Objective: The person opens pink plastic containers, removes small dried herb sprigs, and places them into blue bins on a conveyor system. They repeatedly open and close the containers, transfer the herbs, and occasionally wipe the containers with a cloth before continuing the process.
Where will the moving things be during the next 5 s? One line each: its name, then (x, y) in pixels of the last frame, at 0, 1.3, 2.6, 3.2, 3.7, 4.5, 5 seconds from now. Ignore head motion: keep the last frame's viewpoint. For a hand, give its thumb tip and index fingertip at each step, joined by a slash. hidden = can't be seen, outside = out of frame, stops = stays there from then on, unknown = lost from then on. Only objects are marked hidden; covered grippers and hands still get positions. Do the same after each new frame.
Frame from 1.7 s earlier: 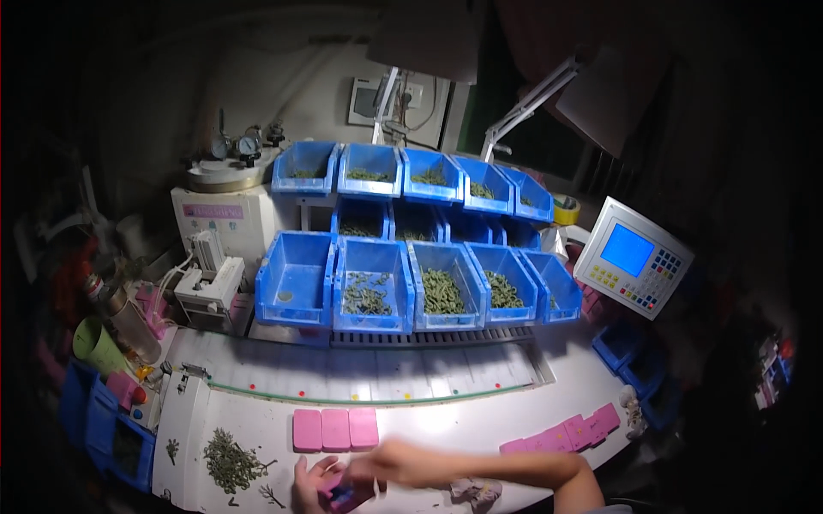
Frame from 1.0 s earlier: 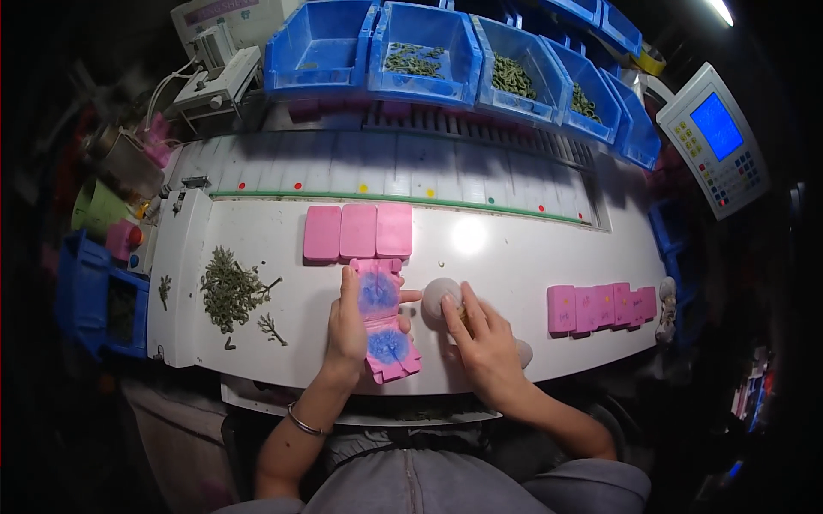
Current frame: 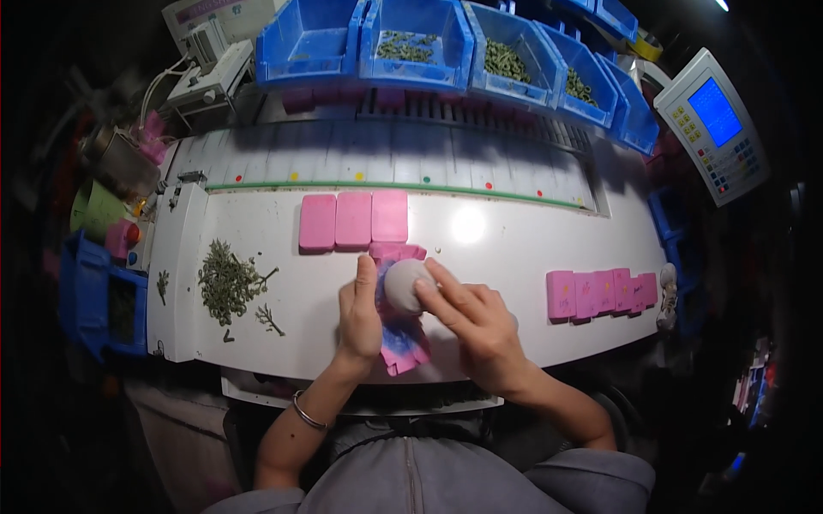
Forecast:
pink mold with blue cavity: (400, 312) (425, 309) (219, 124) (208, 128) hidden hidden hidden
tied cloth powder pouch: (427, 296) (501, 296) stops
left hand: (358, 256)/(406, 276) (385, 299)/(404, 297) (226, 134)/(210, 131) (341, 211)/(336, 193) (357, 259)/(334, 204) (387, 252)/(378, 190) (387, 331)/(378, 307)
right hand: (451, 330)/(422, 286) (427, 325)/(433, 297) (399, 298)/(410, 242) (398, 254)/(414, 187) (398, 253)/(412, 188) (394, 330)/(375, 294) (428, 379)/(411, 368)

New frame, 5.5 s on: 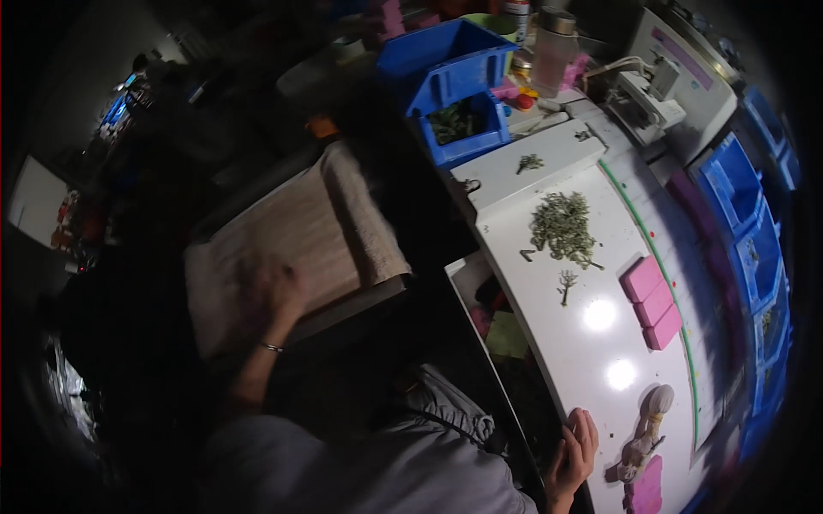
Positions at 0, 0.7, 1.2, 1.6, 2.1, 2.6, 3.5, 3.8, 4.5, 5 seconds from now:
pink mold with blue cavity: (649, 468) (649, 468) (649, 468) (649, 468) (649, 468) (649, 468) (641, 464) (662, 436) (689, 384) (646, 399)
pink mold with yellow dot: (652, 486) (652, 486) (652, 486) (652, 486) (652, 486) (652, 486) (628, 475) (647, 455) (674, 393) (682, 376)
pink mold with red writing: (654, 497) (654, 497) (654, 497) (654, 497) (654, 497) (654, 497) (636, 491) (651, 475) (684, 422) (686, 399)
pink mold with yellow dot and blue cavity: (656, 508) (656, 508) (656, 508) (656, 508) (656, 508) (656, 508) (645, 507) (653, 494) (678, 439) (686, 420)
pink mold with black writing: outside outside outside outside outside outside outside (642, 508) (666, 466) (666, 466)
plain pink mold: outside outside outside outside outside outside outside outside (671, 483) (671, 483)
plain pink mold: (255, 290) (277, 285) (333, 267) (330, 269) hidden hidden hidden hidden hidden hidden
left hand: (295, 267)/(273, 255) (282, 281)/(256, 277) (336, 285)/(308, 258) (326, 293)/(306, 256) (321, 265)/(305, 236) (632, 334)/(632, 336) (613, 479)/(655, 463) (643, 449)/(674, 445) (675, 408)/(695, 389) (622, 414)/(665, 374)
right hand: (566, 440)/(563, 431) (556, 430)/(561, 422) (557, 430)/(559, 422) (552, 430)/(554, 424) (563, 439)/(576, 427) outside/(653, 506) outside/(654, 509) outside/(657, 507) (662, 452)/(703, 425) (625, 431)/(662, 416)

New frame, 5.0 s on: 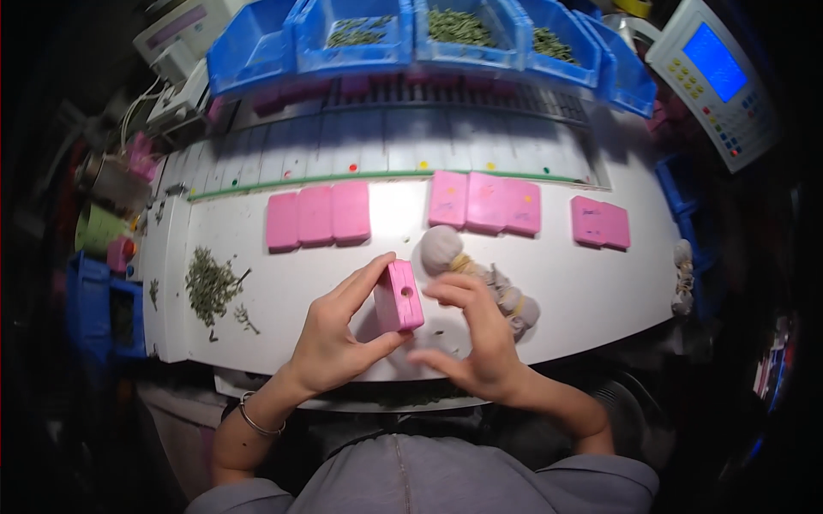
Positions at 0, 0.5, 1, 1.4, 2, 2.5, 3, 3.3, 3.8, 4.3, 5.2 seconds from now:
tied cloth powder pouch: (480, 276) (480, 276) (480, 276) (480, 276) (480, 276) (480, 276) (480, 276) (480, 276) (480, 276) (480, 276) (389, 310)
pink mold with blue cavity: (399, 297) (393, 324) (394, 324) (398, 327) (386, 307) (394, 331) (411, 343) (408, 347) (410, 345) (396, 346) (376, 338)
small green sprig: hidden hidden hidden (399, 340) (416, 307) (414, 301) (426, 311) (423, 313) (432, 312) (393, 258) (393, 258)
left hand: (397, 335)/(388, 255) (409, 362)/(371, 290) (393, 345)/(372, 343) (387, 345)/(378, 347) (344, 321)/(340, 276) (391, 340)/(393, 289) (410, 358)/(407, 296) (407, 357)/(398, 299) (419, 367)/(418, 324) (405, 361)/(396, 313) (400, 357)/(344, 281)
right hand: (415, 347)/(432, 291) (399, 322)/(392, 334) (403, 322)/(394, 340) (402, 330)/(403, 345) (422, 305)/(428, 289) (424, 291)/(404, 274) (440, 298)/(433, 284) (440, 310)/(431, 292) (445, 311)/(436, 299) (423, 246)/(415, 210) (417, 338)/(370, 306)

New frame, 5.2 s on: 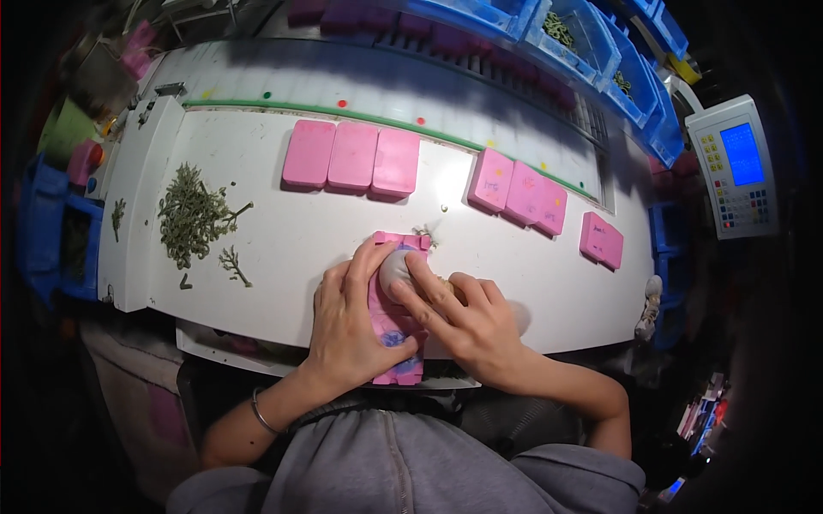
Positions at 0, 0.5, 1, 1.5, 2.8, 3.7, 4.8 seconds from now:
tied cloth powder pouch: (422, 283) (470, 306) (432, 333) (421, 332) (505, 297) stops
pink mold with blue cavity: (397, 311) (397, 311) (374, 292) (384, 296) (389, 271) (193, 128) (214, 49)
left hand: (410, 333)/(376, 241) (398, 365)/(379, 271) (393, 353)/(367, 241) (398, 352)/(368, 239) (355, 282)/(336, 233) (196, 145)/(192, 110) (221, 53)/(216, 47)
right hand: (441, 316)/(407, 276) (496, 338)/(472, 301) (457, 354)/(427, 333) (449, 364)/(417, 329) (668, 181)/(692, 172) (720, 205)/(733, 221) (546, 244)/(574, 182)

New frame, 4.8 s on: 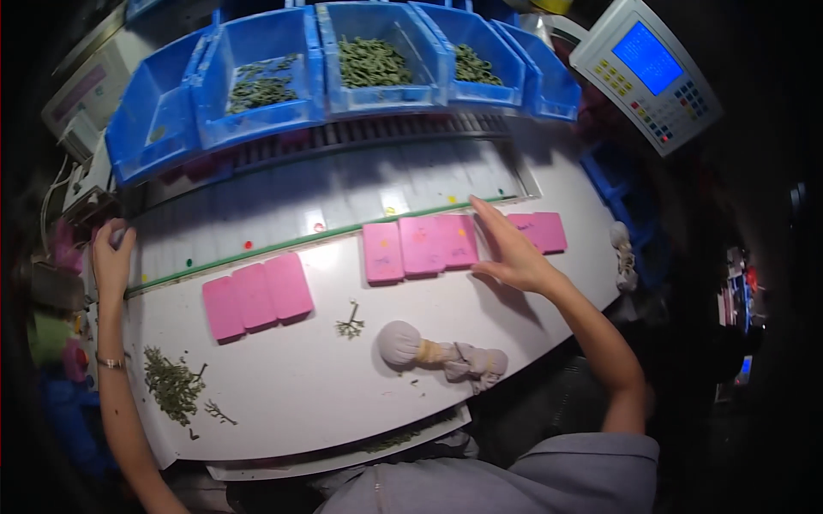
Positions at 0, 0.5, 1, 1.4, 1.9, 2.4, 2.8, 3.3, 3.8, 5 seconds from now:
pink mold with blue cavity: (117, 236) (98, 271) hidden hidden hidden hidden hidden hidden hidden hidden
pink mold with yellow dot and blue cavity: (459, 240) (377, 361) (339, 407) (345, 403) (350, 401) (333, 414) (302, 423) (305, 452) (316, 450) (308, 371)
small green sprig: hidden hidden hidden hidden (355, 401) (328, 391) (304, 380) (311, 424) (332, 435) hidden
left hand: (126, 229)/(121, 223) (392, 386)/(362, 311) (354, 427)/(317, 374) (349, 417)/(332, 414) (336, 407)/(340, 414) (295, 412)/(298, 381) (250, 360)/(329, 367) (267, 403)/(340, 419) (282, 383)/(354, 406) (260, 325)/(320, 326)
right hand: (474, 270)/(475, 199) (390, 388)/(363, 350) (341, 409)/(348, 412) (349, 404)/(349, 412) (354, 397)/(365, 418) (362, 402)/(347, 388) (349, 470)/(314, 465) (330, 418)/(330, 407) (337, 410)/(340, 405) (422, 359)/(399, 334)

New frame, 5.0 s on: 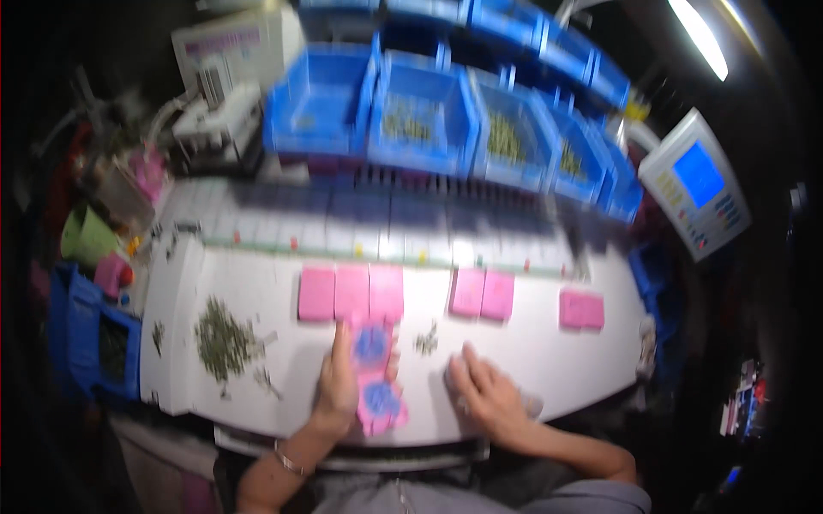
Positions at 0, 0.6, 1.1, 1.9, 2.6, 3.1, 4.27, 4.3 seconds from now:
tied cloth powder pouch: (486, 392) (432, 383) (440, 394) (480, 393) (517, 393) stops
pink mold with yellow dot and blue cavity: (375, 373) (401, 394) (389, 383) (383, 354) (405, 384) (215, 232) (200, 183) (200, 180)
left hand: (339, 321)/(389, 338) (361, 337)/(410, 357) (351, 340)/(400, 347) (347, 329)/(387, 344) (399, 397)/(394, 365) (225, 249)/(211, 221) (205, 179)/(191, 178) (205, 175)/(190, 178)
right hand: (467, 390)/(458, 361) (429, 400)/(413, 378) (457, 413)/(445, 380) (469, 404)/(458, 368) (414, 397)/(420, 373) (374, 371)/(370, 341) (440, 349)/(432, 340) (439, 347)/(433, 338)

